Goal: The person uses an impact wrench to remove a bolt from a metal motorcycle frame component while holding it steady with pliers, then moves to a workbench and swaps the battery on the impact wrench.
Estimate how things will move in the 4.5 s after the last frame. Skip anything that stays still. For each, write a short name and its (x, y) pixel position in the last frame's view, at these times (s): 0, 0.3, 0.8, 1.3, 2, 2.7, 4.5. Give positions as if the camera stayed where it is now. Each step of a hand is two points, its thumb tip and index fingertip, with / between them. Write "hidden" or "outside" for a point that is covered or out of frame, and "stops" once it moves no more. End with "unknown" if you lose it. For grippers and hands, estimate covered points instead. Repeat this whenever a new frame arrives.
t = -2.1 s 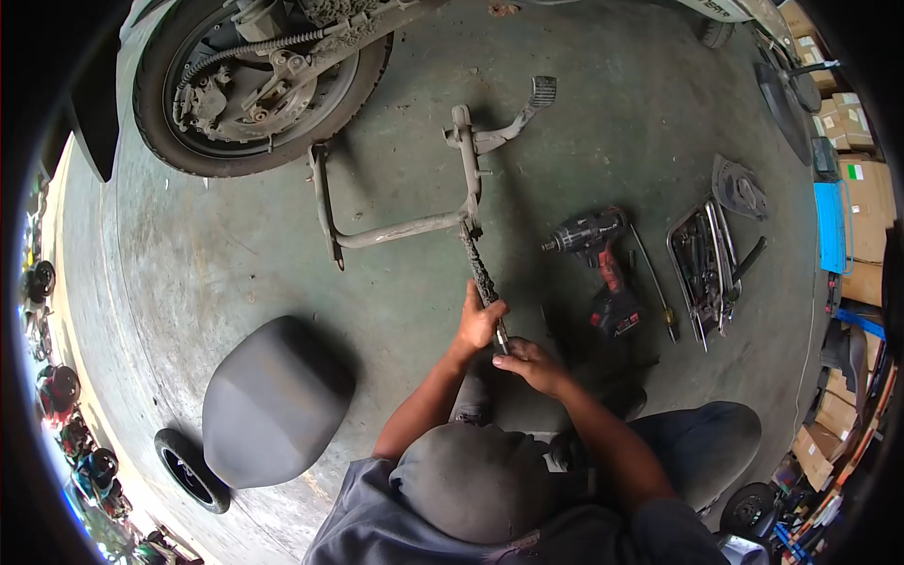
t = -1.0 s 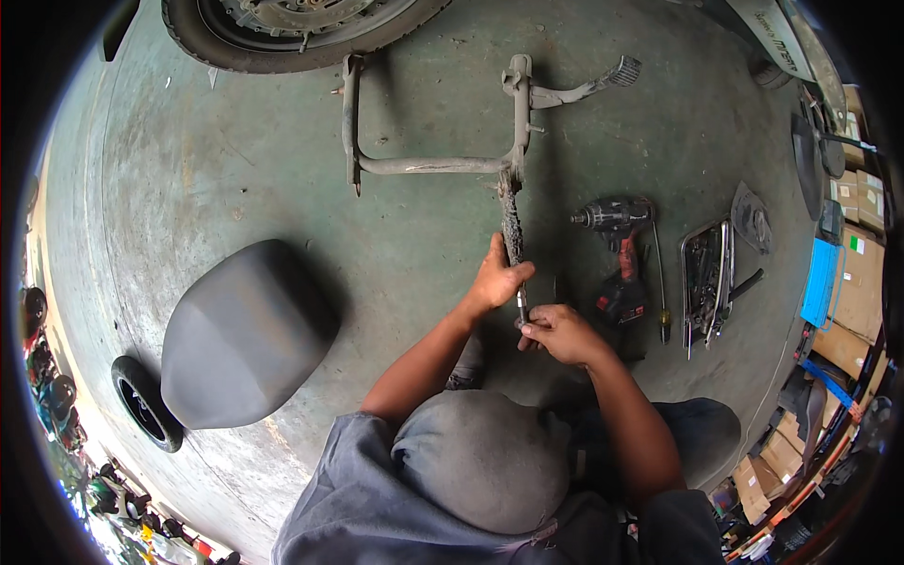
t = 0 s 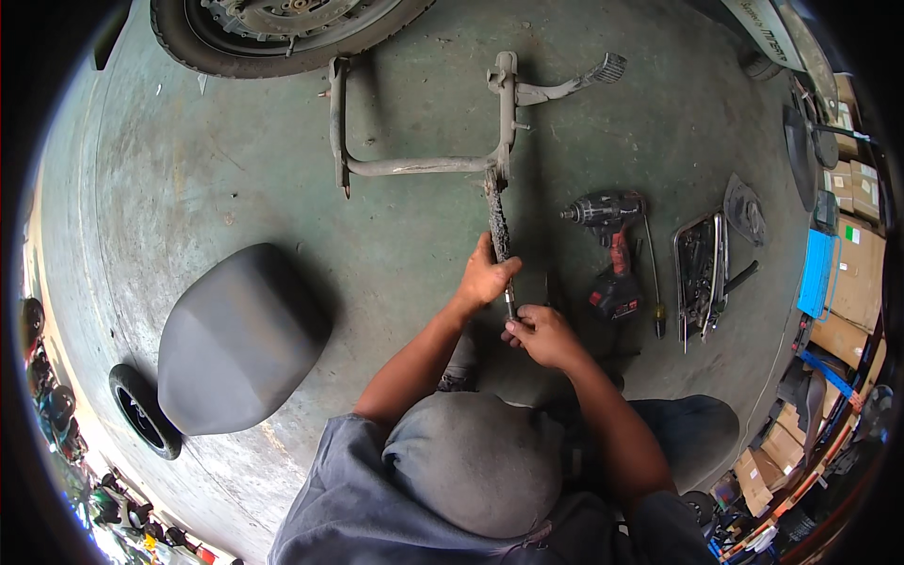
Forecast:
gray metal motorcycle center stand: (435, 165) (435, 165) (422, 172) (417, 173) (398, 185) (376, 201) (381, 205)
weld-spattered locking pliers: (499, 233) (492, 233) (471, 246) (464, 246) (440, 265) (404, 276) (410, 268)
red and black cordless impact wrench: (617, 247) (617, 247) (617, 247) (617, 247) (617, 247) (617, 247) (561, 306)
small steel socket: hidden hidden hidden hidden hidden (472, 273) (471, 243)
black-handled pliers: (555, 292) (507, 310) (565, 308) (565, 308) (565, 308) (565, 308) hidden
left hand: (515, 258)/(498, 245) (512, 263)/(490, 255) (483, 281)/(479, 279) (489, 270)/(473, 282) (458, 296)/(449, 288) (400, 301)/(388, 276) (471, 244)/(479, 236)
right hand: (498, 325)/(513, 326) (489, 326)/(509, 299) (464, 339)/(468, 304) (455, 336)/(463, 314) (603, 260)/(616, 252) (460, 283)/(467, 271) (551, 293)/(549, 304)

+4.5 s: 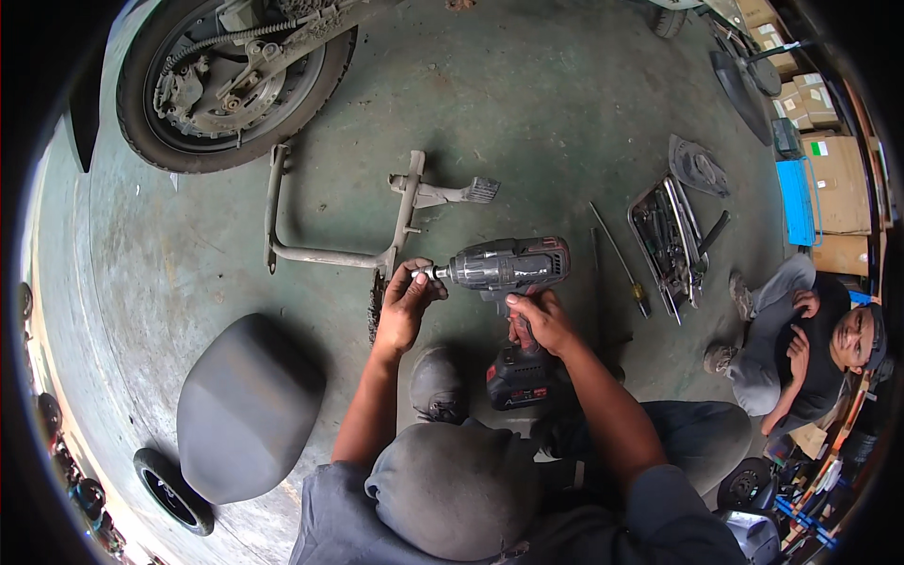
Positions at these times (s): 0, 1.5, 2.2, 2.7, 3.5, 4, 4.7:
weld-spattered locking pliers: (376, 307) (402, 333) (389, 331) (407, 329) (407, 326) (404, 326) (414, 326)
red and black cordless impact wrench: (520, 308) (497, 312) (499, 308) (506, 297) (504, 300) (502, 299) (485, 299)
small steel socket: (425, 273) (418, 277) (408, 281) (417, 282) (419, 282) (413, 280) (406, 273)
left hand: (424, 273)/(431, 265) (427, 366)/(417, 334) (410, 366)/(398, 340) (435, 381)/(421, 341) stops
right hand: (510, 300)/(513, 312) (476, 293)/(493, 313) (474, 285)/(476, 310) (489, 285)/(481, 305) (485, 295)/(486, 306) (485, 290)/(489, 303) (465, 302)/(466, 309)

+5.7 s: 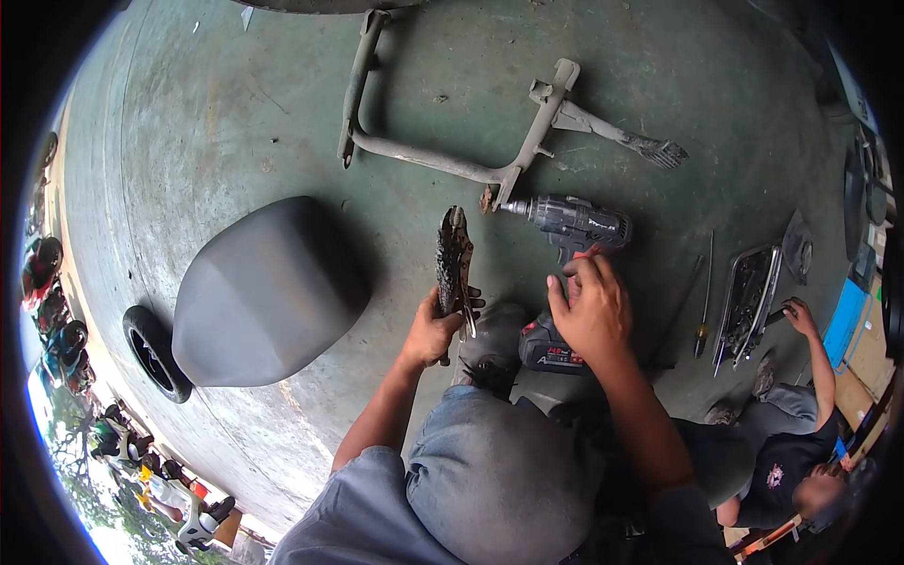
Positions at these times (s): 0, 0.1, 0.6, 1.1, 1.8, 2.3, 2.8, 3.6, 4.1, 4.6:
gray metal motorcycle center stand: (438, 161) (438, 161) (431, 157) (400, 170) (469, 169) (440, 159) (446, 174) stops
weld-spattered locking pliers: (453, 268) (463, 267) (495, 268) (550, 282) (555, 321) (550, 301) (509, 288) (511, 285) (515, 266) (516, 261)
small steel socket: (511, 206) (537, 210) stops
left hand: (461, 316)/(464, 286) (478, 319)/(471, 279) (463, 199)/(479, 150) (458, 207)/(473, 173) (538, 222)/(558, 196) (522, 193)/(535, 180) (488, 246)/(502, 250) (495, 243)/(514, 246) (496, 224)/(513, 227) (497, 222)/(508, 209)
right hand: (548, 284)/(566, 272) (484, 305)/(511, 279) (473, 281)/(472, 281) (537, 315)/(535, 318) (551, 373)/(541, 349) (544, 349)/(536, 316) (502, 333)/(507, 320) (502, 336)/(503, 322) (500, 314)/(514, 304) (508, 312)/(522, 305)

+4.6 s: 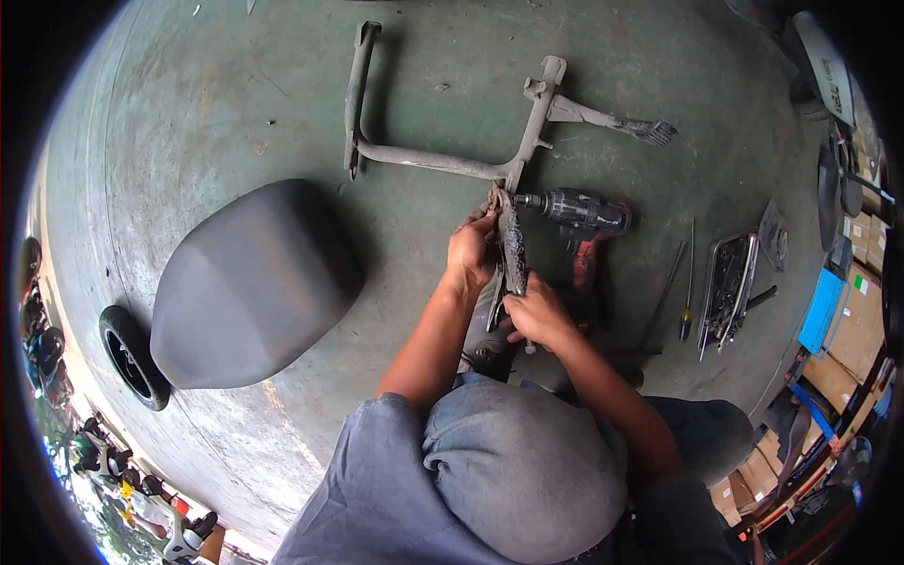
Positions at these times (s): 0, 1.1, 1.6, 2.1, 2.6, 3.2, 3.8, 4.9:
gray metal motorcycle center stand: (444, 162) (449, 162) (460, 164) (447, 127) (450, 124) (464, 93) (457, 89) (458, 83)
weld-spattered locking pliers: (511, 247) (546, 235) (621, 222) (647, 184) (645, 184) (661, 138) (665, 124) (668, 117)
left hand: (492, 210)/(502, 198) (519, 174)/(516, 156) (549, 176)/(583, 132) (586, 182)/(574, 109) (585, 175)/(619, 90) (594, 136)/(606, 73) (594, 119)/(600, 53) (590, 115)/(598, 48)
right hand: (506, 297)/(517, 291) (536, 290)/(541, 262) (627, 298)/(616, 247) (672, 267)/(651, 225) (666, 249)/(649, 226) (762, 298)/(777, 280) (788, 276)/(784, 272) (787, 276)/(801, 245)

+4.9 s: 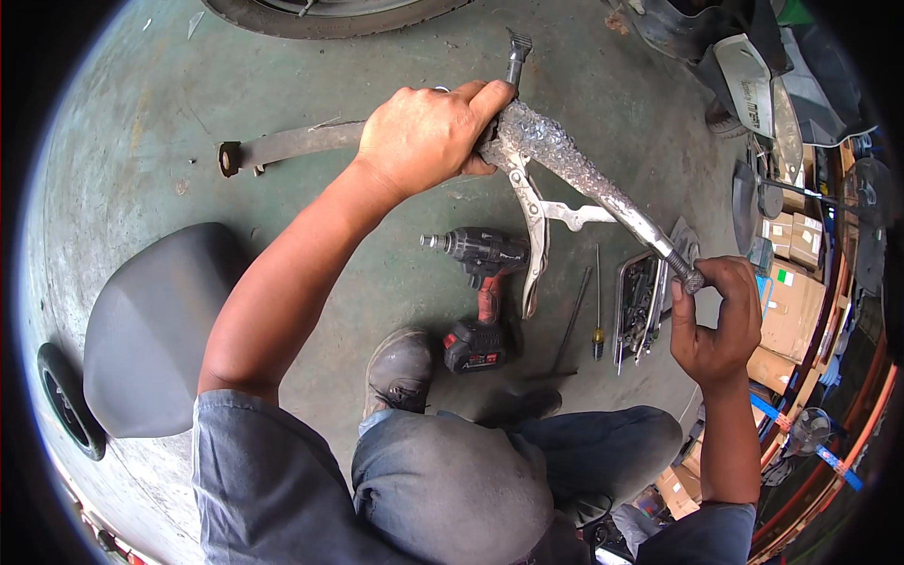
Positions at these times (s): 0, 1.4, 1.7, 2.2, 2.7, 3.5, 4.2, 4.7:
gray metal motorcycle center stand: (360, 134) (357, 140) (358, 139) (355, 158) (355, 142) (361, 154) (344, 196) (315, 195)
weld-spattered locking pliers: (558, 160) (553, 164) (554, 165) (542, 190) (553, 169) (551, 191) (443, 274) (384, 276)
left hand: (486, 160)/(497, 94) (488, 168)/(496, 101) (485, 165)/(494, 100) (483, 188)/(499, 124) (487, 170)/(495, 107) (487, 187)/(501, 122) (405, 258)/(388, 225) (359, 237)/(386, 238)
right hand: (681, 296)/(697, 264) (698, 271)/(668, 294) (704, 215)/(625, 285) (613, 279)/(513, 280) (696, 267)/(654, 310) (640, 257)/(532, 260) (460, 370)/(429, 305) (387, 352)/(378, 293)

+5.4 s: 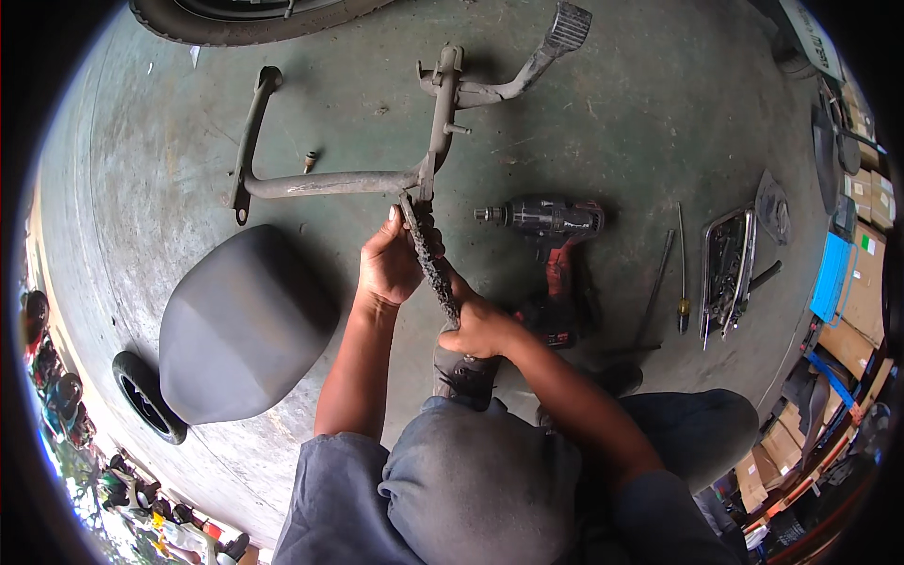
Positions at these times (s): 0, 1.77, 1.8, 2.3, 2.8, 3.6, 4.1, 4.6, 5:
gray metal motorcycle center stand: (350, 182) (356, 169) (355, 168) (357, 165) (356, 166) (353, 166) (353, 167) (344, 168) (344, 168)
weld-spattered locking pliers: (431, 261) (442, 246) (443, 245) (449, 243) (444, 246) (438, 247) (434, 247) (422, 249) (424, 250)
black-handled pliers: hidden (487, 342) (488, 342) (492, 343) (486, 341) (478, 340) (477, 338) (467, 333) (467, 333)
left hand: (389, 207)/(421, 204) (465, 284)/(441, 257) (466, 285)/(440, 256) (471, 285)/(447, 256) (468, 285)/(444, 257) (459, 283)/(443, 261) (458, 284)/(446, 262) (449, 283)/(443, 264) (448, 281)/(445, 266)
right hand: (440, 335)/(441, 259) (470, 346)/(482, 330) (471, 348)/(482, 331) (475, 353)/(486, 334) (470, 352)/(482, 340) (467, 350)/(476, 331) (459, 348)/(473, 334) stops

